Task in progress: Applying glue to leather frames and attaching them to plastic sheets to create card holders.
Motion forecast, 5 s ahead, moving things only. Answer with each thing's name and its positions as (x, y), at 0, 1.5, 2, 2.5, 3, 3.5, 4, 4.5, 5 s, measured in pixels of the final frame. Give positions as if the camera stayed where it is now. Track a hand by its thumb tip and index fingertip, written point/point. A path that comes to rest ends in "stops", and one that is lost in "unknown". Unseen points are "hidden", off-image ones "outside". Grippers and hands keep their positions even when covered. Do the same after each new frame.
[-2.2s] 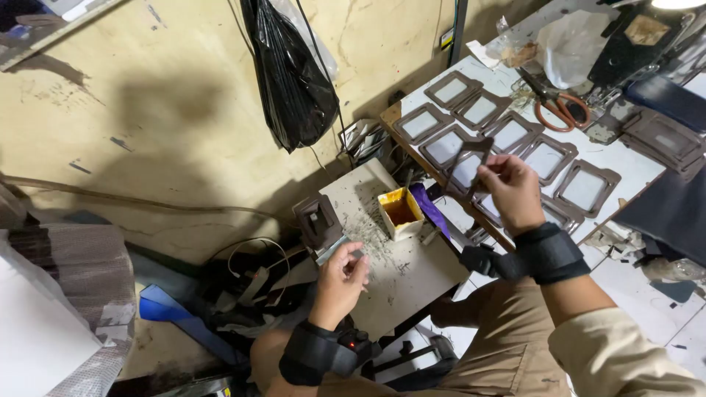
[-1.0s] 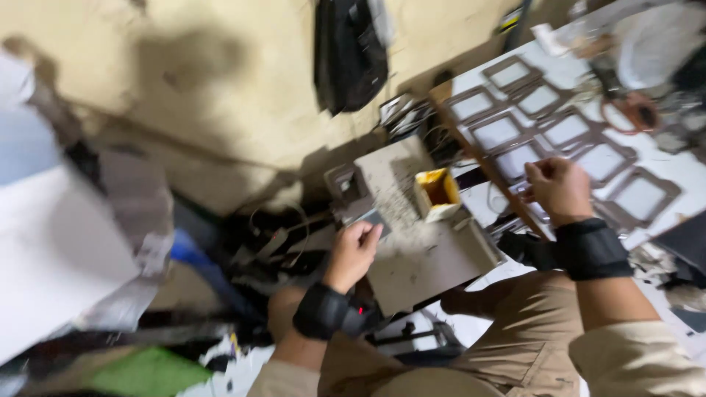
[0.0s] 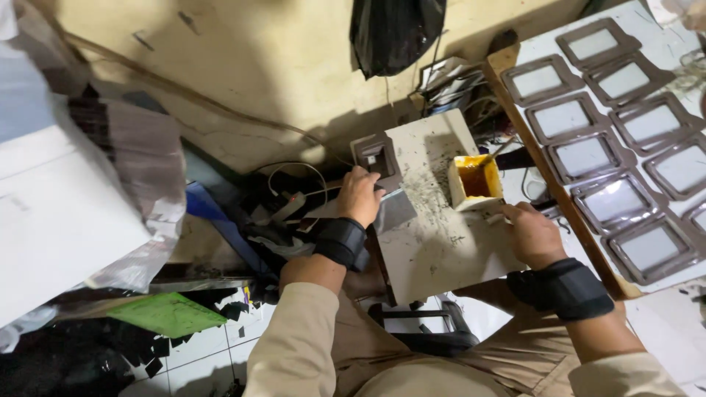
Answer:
brown leather frame: (375, 159) (423, 243) (425, 254) (426, 257) (430, 254) (433, 254) (432, 253) stops
small white glue applicator: (495, 218) (490, 181) (477, 182) (478, 185) (471, 209) (425, 228) (422, 229) (419, 231) (422, 239)
left hand: (383, 192)/(378, 176) (421, 269)/(421, 266) (412, 253)/(411, 236) (414, 254)/(406, 237) (412, 251)/(411, 227) (413, 249)/(412, 227) (413, 249)/(410, 228) (405, 243)/(408, 230) (401, 237)/(411, 224)
right hand: (507, 226)/(495, 213) (487, 180)/(487, 168) (482, 184)/(479, 174) (483, 186)/(479, 175) (468, 203)/(464, 190) (425, 230)/(423, 219) (426, 229)/(424, 220) (425, 230)/(423, 222) (425, 239)/(423, 233)

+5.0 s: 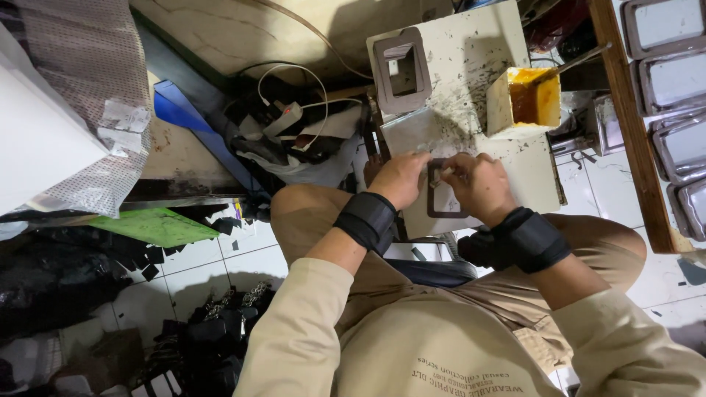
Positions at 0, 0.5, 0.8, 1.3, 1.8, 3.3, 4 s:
small white glue applicator: (443, 175) (438, 199) (436, 210) (477, 194) (473, 194) (416, 199) hidden
left hand: (418, 172)/(431, 158) (428, 177)/(431, 158) (428, 178)/(430, 160) (455, 168)/(469, 156) (457, 167)/(473, 159) (413, 191)/(411, 176) (413, 197)/(410, 183)
right hand: (447, 176)/(445, 169) (441, 198)/(440, 190) (439, 210)/(439, 209) (486, 198)/(483, 185) (474, 196)/(474, 183) (423, 200)/(424, 206) (485, 169)/(470, 176)

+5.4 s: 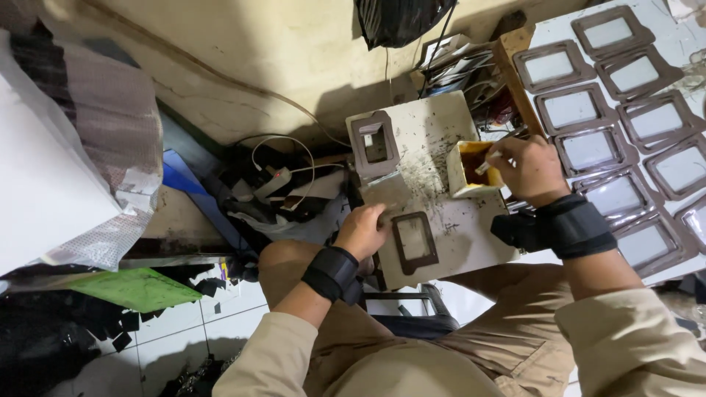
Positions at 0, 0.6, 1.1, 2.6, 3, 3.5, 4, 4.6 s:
brown leather frame: (414, 243) (414, 237) (410, 238) (408, 232) (410, 228) (416, 243) (414, 240) (411, 234)
small white glue applicator: (485, 167) (412, 212) (405, 207) (409, 247) (482, 174) (482, 164) (484, 165) (406, 220)
left hand: (386, 221)/(386, 214) (398, 234)/(397, 213) (395, 232)/(394, 213) (414, 267)/(388, 215) (400, 255)/(392, 242) (380, 242)/(390, 229) (385, 232)/(381, 226) (392, 228)/(386, 225)
right hand: (494, 162)/(494, 154) (414, 210)/(412, 202) (409, 211)/(409, 204) (418, 245)/(417, 250) (487, 175)/(488, 166) (486, 169)/(486, 158) (492, 162)/(491, 155) (409, 218)/(406, 210)

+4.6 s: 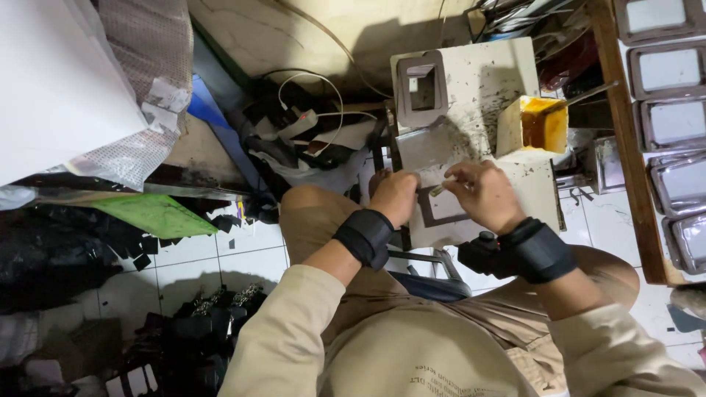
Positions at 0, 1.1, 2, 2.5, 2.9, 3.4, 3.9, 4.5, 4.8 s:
brown leather frame: (446, 204) (440, 206) (447, 206) (470, 229) (465, 221) stops
small white glue applicator: (440, 189) (433, 197) (462, 206) (543, 177) (542, 179) (526, 171) (525, 167) (515, 169) (516, 170)
left hand: (419, 195)/(414, 191) (416, 190)/(415, 194) (416, 200)/(413, 195) (460, 192)/(475, 188) (445, 168)/(457, 168) (423, 130)/(416, 126) (422, 162)/(404, 156) (418, 165)/(413, 151) (414, 160)/(415, 152)
right hand: (444, 187)/(442, 177) (439, 198)/(438, 193) (469, 206)/(466, 197) (551, 183)/(559, 167) (550, 185)/(557, 172) (533, 178)/(539, 165) (530, 176)/(535, 162) (523, 171)/(530, 160) (522, 174)/(528, 165)

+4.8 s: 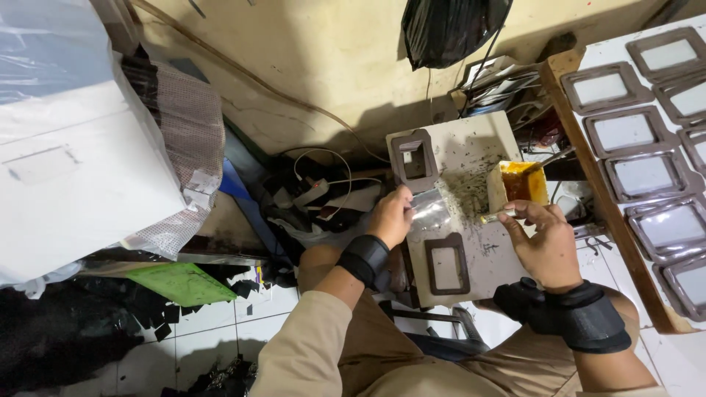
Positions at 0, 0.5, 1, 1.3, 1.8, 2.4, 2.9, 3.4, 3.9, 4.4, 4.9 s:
small white glue applicator: (495, 216) (490, 201) (480, 185) (474, 183) (472, 182) (472, 183) (469, 184) stops
clear plastic sheet: (428, 210) (435, 207) (443, 214) (444, 211) (433, 201) stops
left hand: (408, 210)/(408, 204) (422, 211)/(422, 199) (433, 212)/(434, 201) (441, 225)/(445, 205) stops
right hand: (501, 219)/(505, 211) (493, 206)/(500, 199) (461, 209)/(481, 184) (442, 219)/(476, 179) (447, 215)/(477, 176) (447, 216)/(474, 179) stops

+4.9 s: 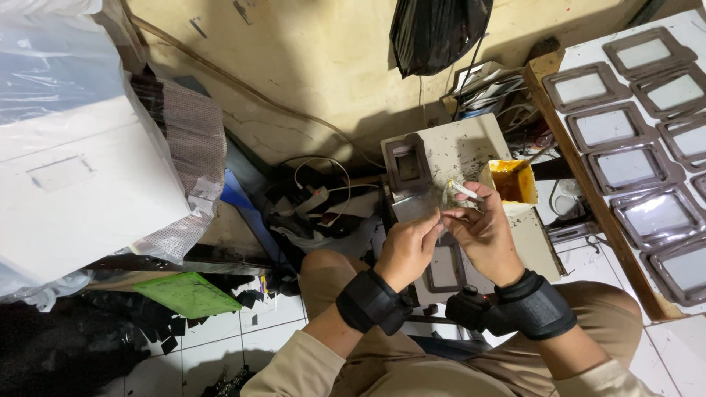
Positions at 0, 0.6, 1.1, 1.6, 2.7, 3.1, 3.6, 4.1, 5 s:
small white glue applicator: (463, 190) (464, 188) (463, 189) (463, 191) (501, 185) (518, 178) (508, 176) (516, 178) (514, 187)
clear plastic sheet: (434, 205) (433, 204) (434, 204) (434, 205) (430, 209) (418, 210) hidden hidden hidden
left hand: (439, 226)/(442, 209) (437, 224)/(443, 206) (440, 223)/(443, 207) (440, 226)/(442, 208) (409, 214)/(411, 212) (392, 207)/(393, 210) (455, 234)/(454, 232) (442, 225)/(447, 225) (444, 226)/(452, 223)
right hand: (444, 221)/(465, 184) (445, 221)/(466, 182) (445, 221)/(466, 184) (444, 220)/(464, 185) (485, 224)/(504, 181) (506, 224)/(526, 170) (496, 218)/(505, 172) (509, 181)/(510, 174) (517, 181)/(516, 180)

